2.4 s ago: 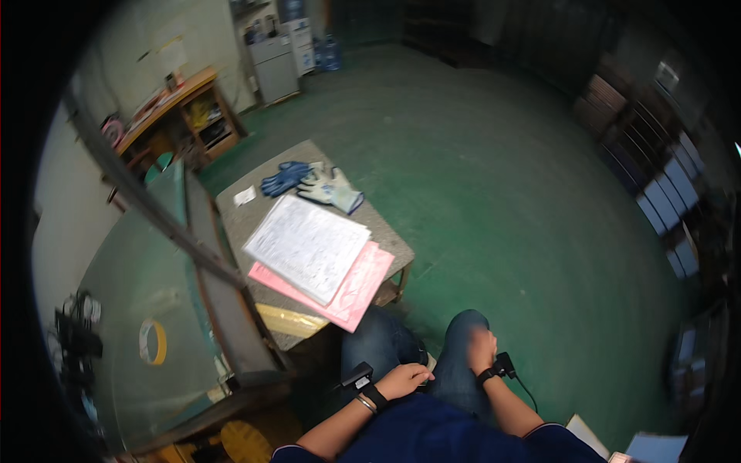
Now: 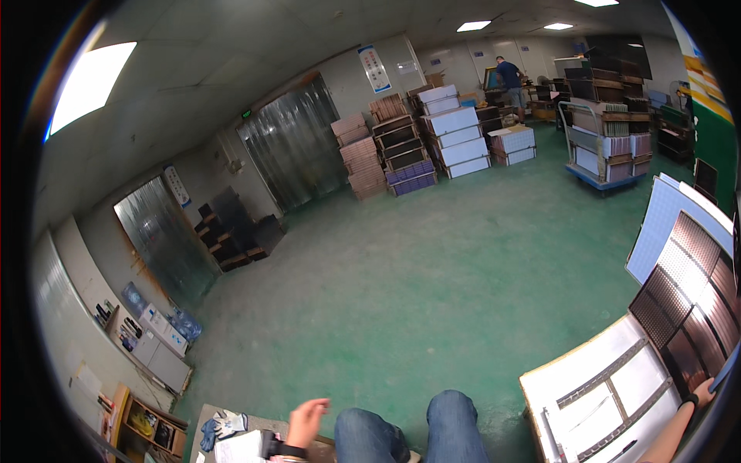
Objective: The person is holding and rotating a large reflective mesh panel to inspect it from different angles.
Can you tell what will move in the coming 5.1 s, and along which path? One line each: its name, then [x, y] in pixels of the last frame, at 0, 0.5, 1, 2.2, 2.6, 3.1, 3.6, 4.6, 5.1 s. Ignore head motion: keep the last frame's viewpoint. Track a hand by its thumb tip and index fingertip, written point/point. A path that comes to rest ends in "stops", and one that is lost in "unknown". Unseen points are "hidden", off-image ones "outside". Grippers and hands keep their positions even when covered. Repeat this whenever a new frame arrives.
large reflective black and copper mesh panel: hidden hidden [674, 230] [339, 354] [330, 367] [340, 371] [332, 352] [346, 374] [332, 370]
left hand: [321, 408]/[325, 402] [284, 400]/[300, 380] [283, 368]/[295, 366] [280, 389]/[286, 383] [273, 395]/[279, 389] [274, 394]/[277, 389] [269, 394]/[270, 391] [280, 392]/[283, 383] [277, 393]/[279, 384]

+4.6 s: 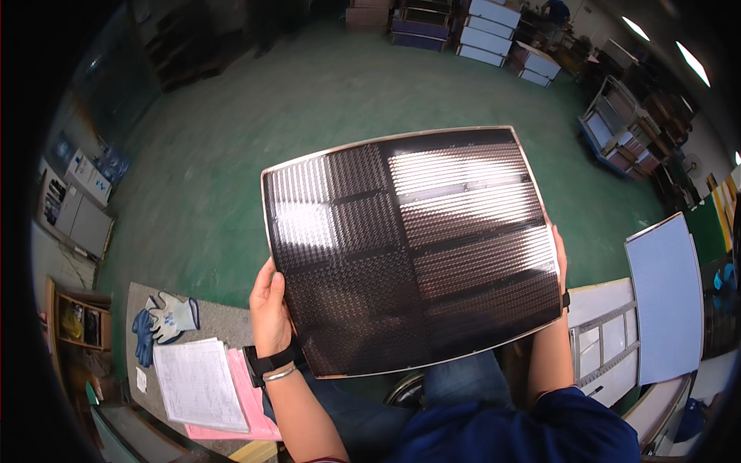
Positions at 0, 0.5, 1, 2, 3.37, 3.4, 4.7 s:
large reflective black and copper mesh panel: [411, 252] [400, 245] [387, 247] [395, 248] [399, 249] [399, 250] [372, 253]
left hand: [279, 273]/[279, 253] [269, 274]/[269, 255] [263, 272]/[264, 257] [261, 274]/[261, 261] [273, 268]/[271, 253] [273, 268]/[270, 253] [254, 271]/[253, 261]
right hand: [552, 227]/[533, 212] [563, 230]/[532, 211] [542, 233]/[529, 223] [530, 232]/[517, 224] [546, 239]/[534, 225] [545, 239]/[534, 225] [531, 240]/[521, 223]

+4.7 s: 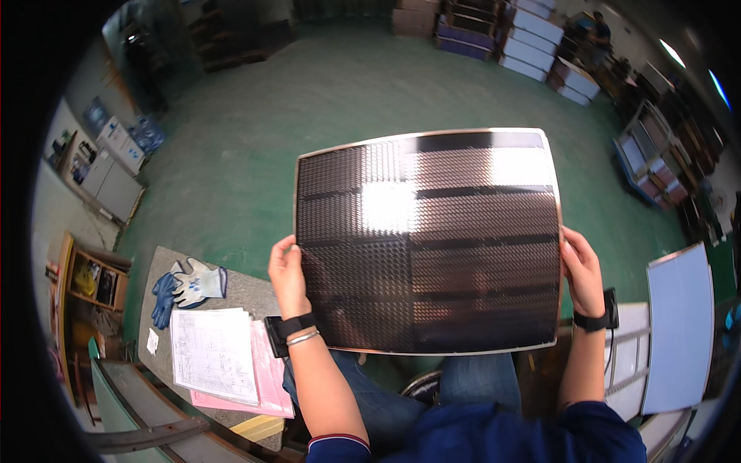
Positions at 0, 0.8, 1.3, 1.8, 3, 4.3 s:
large reflective black and copper mesh panel: [417, 241] [408, 256] [417, 255] [417, 257] [412, 240] [418, 211]
left hand: [295, 246]/[295, 237] [289, 258]/[290, 246] [296, 255]/[295, 245] [302, 252]/[301, 242] [280, 250]/[282, 238] [275, 255]/[270, 244]
right hand: [564, 246]/[557, 230] [543, 247]/[534, 233] [563, 239]/[547, 226] [562, 240]/[550, 227] [567, 246]/[554, 232] [568, 250]/[566, 236]

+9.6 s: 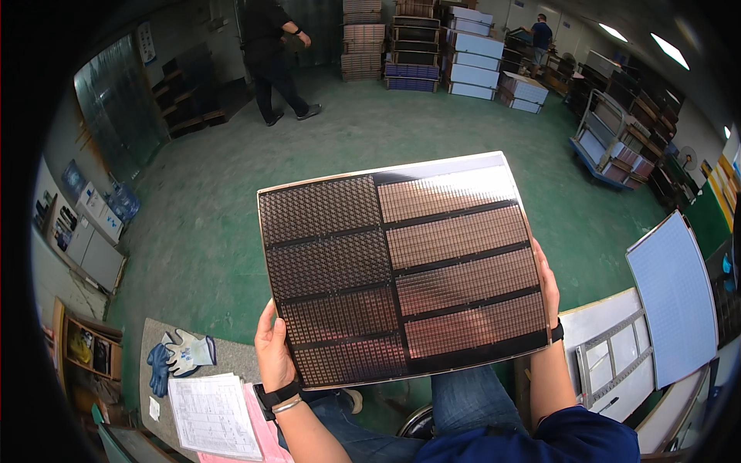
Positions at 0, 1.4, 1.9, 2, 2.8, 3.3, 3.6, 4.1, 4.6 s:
large reflective black and copper mesh panel: [396, 275] [397, 294] [407, 322] [408, 325] [403, 300] [404, 293] [393, 287] stops
left hand: [281, 318]/[277, 298] [274, 324]/[272, 307] [281, 330]/[272, 321] [285, 325]/[273, 318] [282, 319]/[273, 304] [279, 321]/[275, 297] [282, 320]/[281, 305] [279, 319]/[275, 302] [280, 319]/[276, 300]
right hand: [546, 257]/[529, 238] [539, 269]/[529, 249] [545, 262]/[540, 252] [547, 269]/[539, 252] [533, 255]/[527, 239] [547, 255]/[536, 237] [545, 260]/[535, 238] [539, 268]/[525, 249] unknown

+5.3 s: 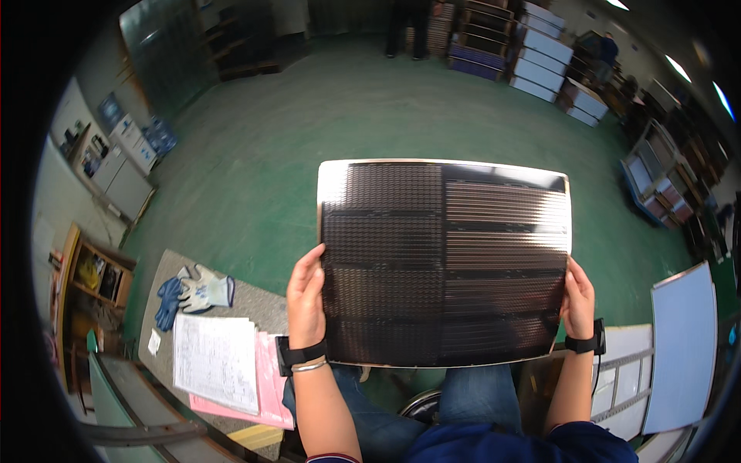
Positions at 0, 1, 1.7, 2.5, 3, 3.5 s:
large reflective black and copper mesh panel: [445, 265] [453, 235] [461, 268] [406, 202] [399, 208] [423, 242]
left hand: [322, 270]/[320, 248] [313, 270]/[313, 259] [324, 272]/[329, 249] [309, 275]/[326, 249] [325, 272]/[321, 246] [345, 264]/[345, 247]
right hand: [570, 272]/[563, 256] [576, 263]/[572, 248] [599, 265]/[585, 240] [511, 279]/[508, 254] [571, 266]/[554, 250] [543, 280]/[535, 268]

